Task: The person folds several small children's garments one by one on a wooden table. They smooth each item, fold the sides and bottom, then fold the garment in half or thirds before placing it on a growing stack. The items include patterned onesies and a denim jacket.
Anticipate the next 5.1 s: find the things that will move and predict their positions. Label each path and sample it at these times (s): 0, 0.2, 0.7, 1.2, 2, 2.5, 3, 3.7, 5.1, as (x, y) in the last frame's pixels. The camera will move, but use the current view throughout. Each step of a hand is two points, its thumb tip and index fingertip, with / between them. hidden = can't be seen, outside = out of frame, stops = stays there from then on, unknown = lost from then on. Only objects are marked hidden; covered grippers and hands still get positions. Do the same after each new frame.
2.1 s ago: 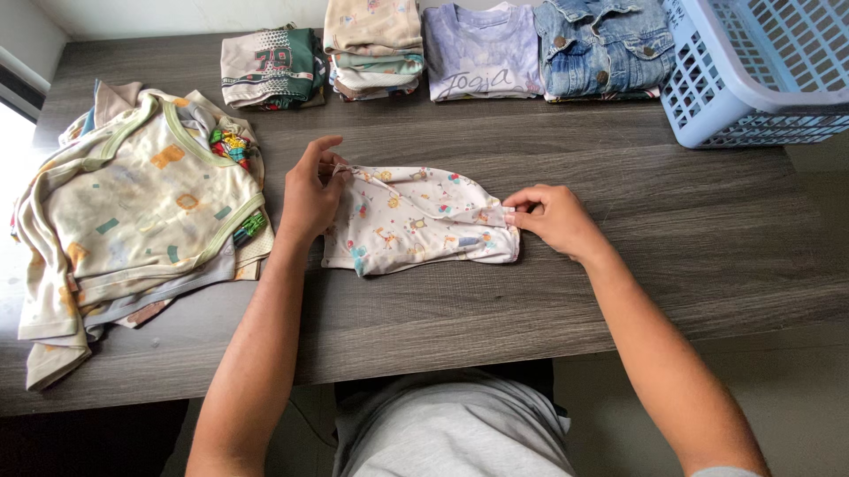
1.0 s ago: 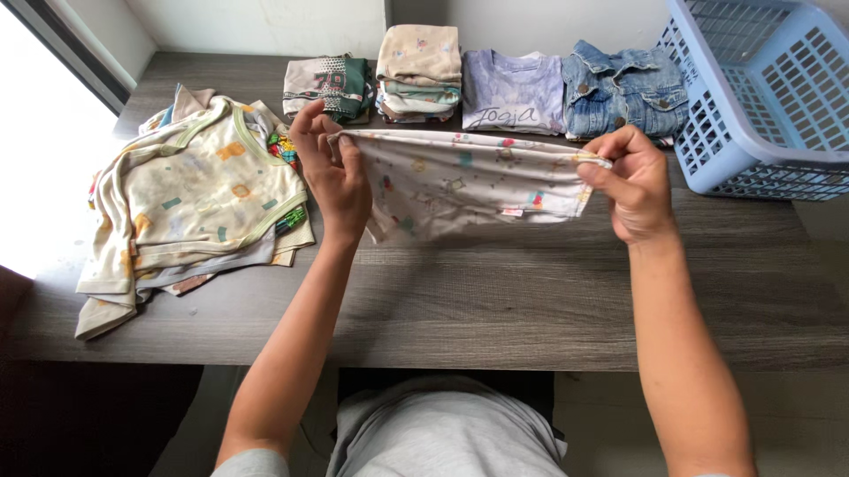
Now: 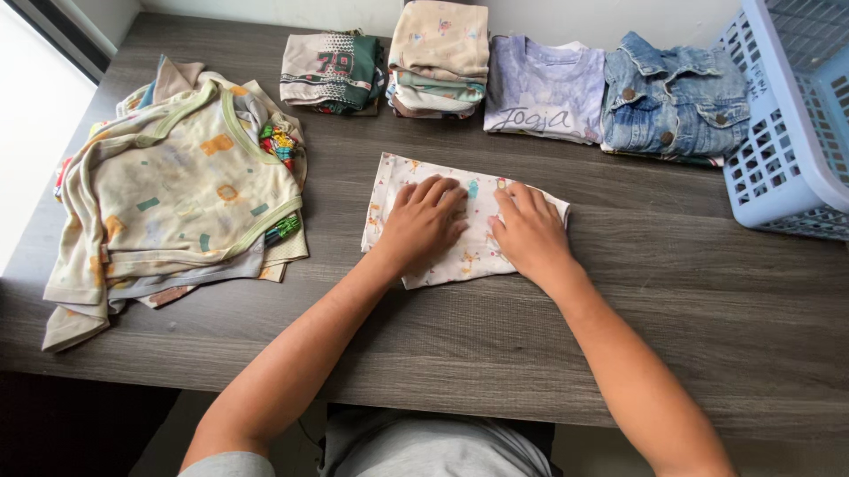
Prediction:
white animal-print baby shorts: (471, 223) (471, 225) (473, 219) (482, 227) (487, 217) (482, 213) (482, 217) (483, 219) (443, 209)
left hand: (461, 226)/(459, 191) (462, 226)/(455, 182) (431, 193)/(417, 152) (456, 292)/(454, 249) (461, 260)/(449, 224) (438, 229)/(434, 212) (428, 209)/(414, 185) (474, 257)/(475, 252) (462, 277)/(479, 247)
right hand: (492, 224)/(498, 196) (492, 226)/(505, 186) (505, 223)/(525, 182) (517, 238)/(515, 214) (490, 253)/(498, 246) (485, 244)/(493, 233) (489, 246)/(495, 237) (577, 219)/(586, 206) (487, 239)/(496, 207)

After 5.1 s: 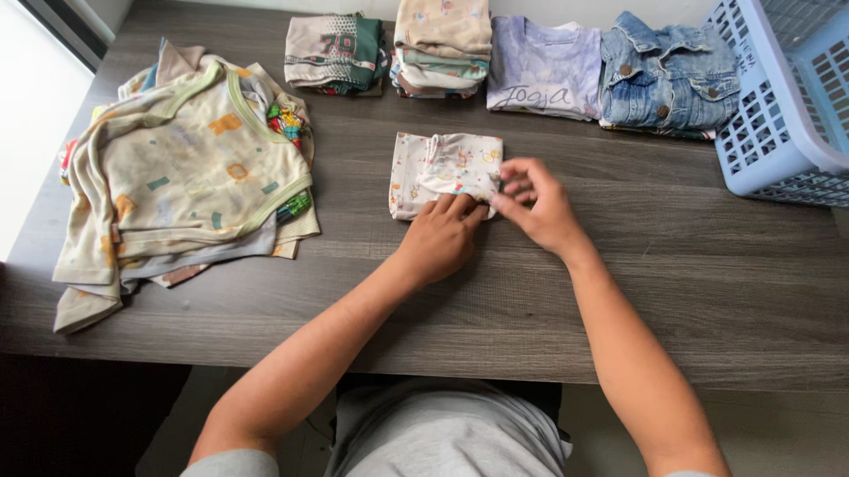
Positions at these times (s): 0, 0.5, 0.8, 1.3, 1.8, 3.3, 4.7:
white animal-print baby shorts: (447, 172) (462, 173) (462, 177) (444, 181) (434, 183) stops
left hand: (467, 239)/(482, 209) (447, 203)/(462, 174) (447, 191)/(453, 181) (418, 209)/(422, 189) (398, 213)/(408, 196) (387, 165)/(384, 141) (412, 225)/(416, 191)
right hand: (490, 199)/(499, 168) (491, 210)/(491, 198) (488, 212)/(488, 201) (485, 217)/(472, 208) (484, 220)/(462, 205) (461, 175)/(456, 153) (447, 207)/(447, 196)

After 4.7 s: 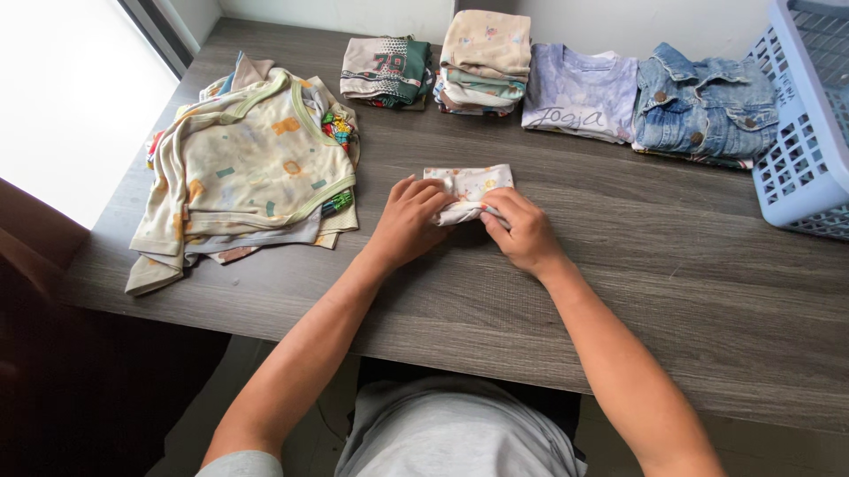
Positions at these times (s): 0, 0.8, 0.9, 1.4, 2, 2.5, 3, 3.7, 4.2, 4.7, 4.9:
white animal-print baby shorts: (467, 191) (465, 203) (466, 203) (420, 106) (382, 47) (383, 45) (393, 50) stops
cream sleeveless shirt with green trim: (256, 159) (256, 159) (256, 159) (256, 159) (256, 159) (256, 159) (256, 159) (256, 159) (267, 157) (267, 160) (273, 144)
left hand: (448, 230)/(454, 198) (431, 178)/(435, 176) (436, 175)/(436, 170) (379, 106)/(361, 100) (349, 38)/(357, 28) (360, 55)/(360, 43) (381, 41)/(380, 16) (299, 99)/(292, 64) (193, 108)/(181, 96) (199, 103)/(180, 91) (216, 115)/(199, 85)
right hand: (483, 215)/(483, 204) (511, 203)/(524, 177) (509, 196)/(513, 197) (452, 121)/(450, 86) (397, 53)/(413, 22) (392, 64)/(414, 21) (395, 53)/(405, 21) (322, 95)/(313, 82) (282, 111)/(271, 96) (266, 102)/(258, 83) (335, 75)/(330, 60)

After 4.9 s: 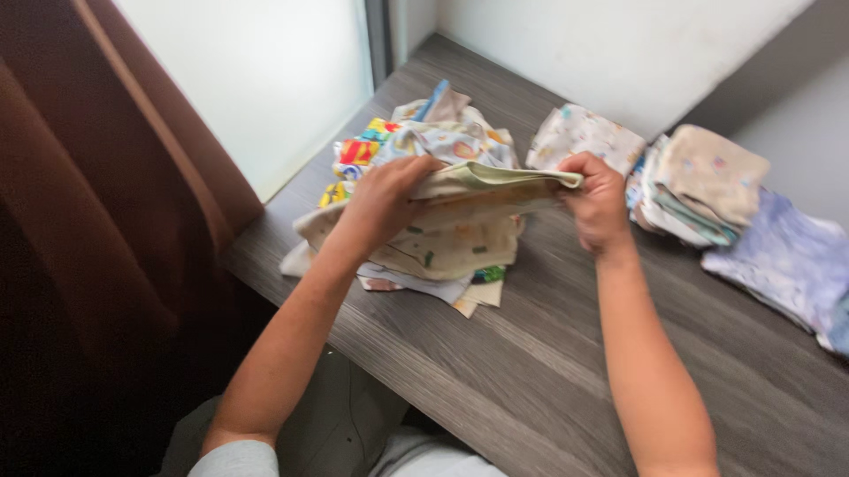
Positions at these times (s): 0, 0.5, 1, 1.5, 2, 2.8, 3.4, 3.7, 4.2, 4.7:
cream sleeveless shirt with green trim: (451, 219) (698, 377) (686, 464) (633, 388) (646, 376) (655, 408) stops
left hand: (431, 197)/(434, 167) (633, 333)/(669, 324) (680, 328)/(699, 314) (654, 253)/(651, 241) (642, 318)/(653, 278) (608, 388)/(613, 338) (554, 400)/(558, 350) (615, 392)/(637, 352) (600, 327)/(609, 286) (689, 368)/(706, 332)
right hand: (552, 189)/(558, 176) outside outside (845, 418)/(841, 394) (729, 404)/(763, 374) (687, 475)/(737, 435) (653, 447)/(696, 410) (669, 447)/(705, 412) (728, 450)/(774, 426) (711, 374)/(729, 340)

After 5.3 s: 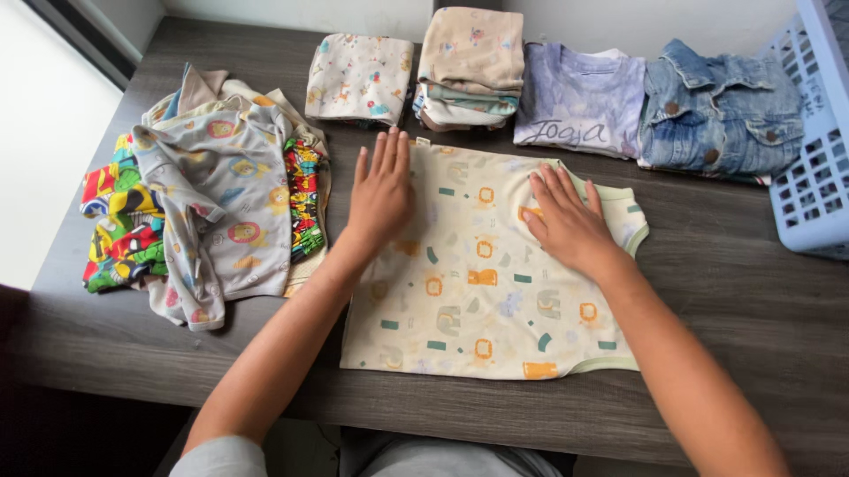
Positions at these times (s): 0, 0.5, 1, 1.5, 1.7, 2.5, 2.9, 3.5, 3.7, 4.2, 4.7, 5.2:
cream sleeveless shirt with green trim: (488, 262) (488, 262) (488, 262) (488, 262) (488, 262) (500, 289) (500, 278) (499, 271) (492, 269) (502, 266) stops
left hand: (407, 180)/(401, 133) (446, 194)/(436, 154) (440, 219)/(429, 174) (407, 268)/(385, 228) (419, 315)/(424, 283) (433, 401)/(425, 376) (389, 368)/(396, 355) (374, 295)/(365, 279) (370, 300)/(359, 285) (379, 291)/(371, 281) (377, 290)/(369, 285) (378, 286)/(363, 289)
right hand: (527, 213)/(536, 172) (533, 221)/(562, 180) (541, 247)/(572, 206) (576, 309)/(607, 264) (587, 324)/(595, 292) (558, 386)/(560, 376) (563, 364)/(560, 353) (569, 373)/(573, 330) (582, 360)/(587, 343) (603, 349)/(605, 329) (643, 372)/(646, 356) (646, 359)/(650, 357)

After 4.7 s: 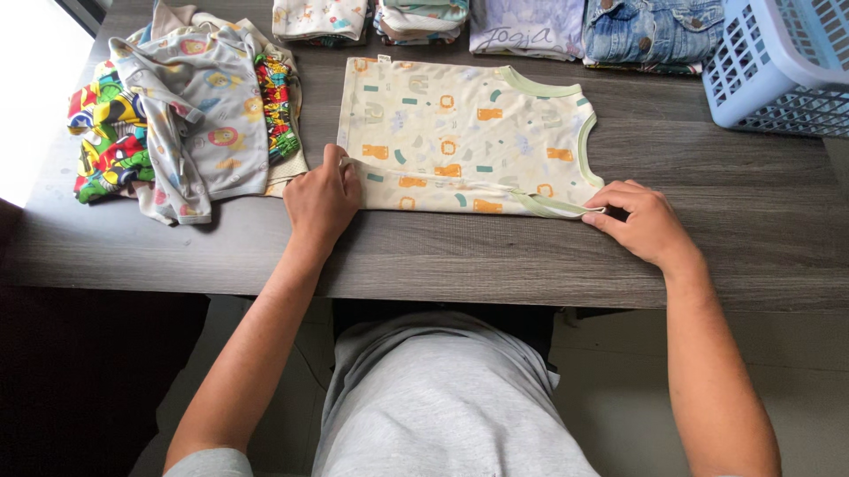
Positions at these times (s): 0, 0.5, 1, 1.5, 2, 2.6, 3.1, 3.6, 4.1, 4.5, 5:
left hand: (348, 167)/(340, 161) (349, 163)/(335, 165) (351, 170)/(334, 170) (349, 161)/(331, 170) (350, 162)/(333, 144) (368, 168)/(343, 131) (371, 69)/(381, 43) (366, 66)/(369, 50) (361, 95)/(355, 85) (359, 120)/(360, 116) (355, 121)/(362, 115)
right hand: (586, 221)/(588, 207) (589, 212)/(593, 212) (586, 213)/(600, 211) (505, 189)/(519, 189) (498, 192)/(500, 163) (491, 202)/(485, 166) (559, 90)/(559, 64) (559, 97)/(557, 87) (567, 107)/(566, 99) (572, 124)/(570, 118) (572, 118)/(571, 116)

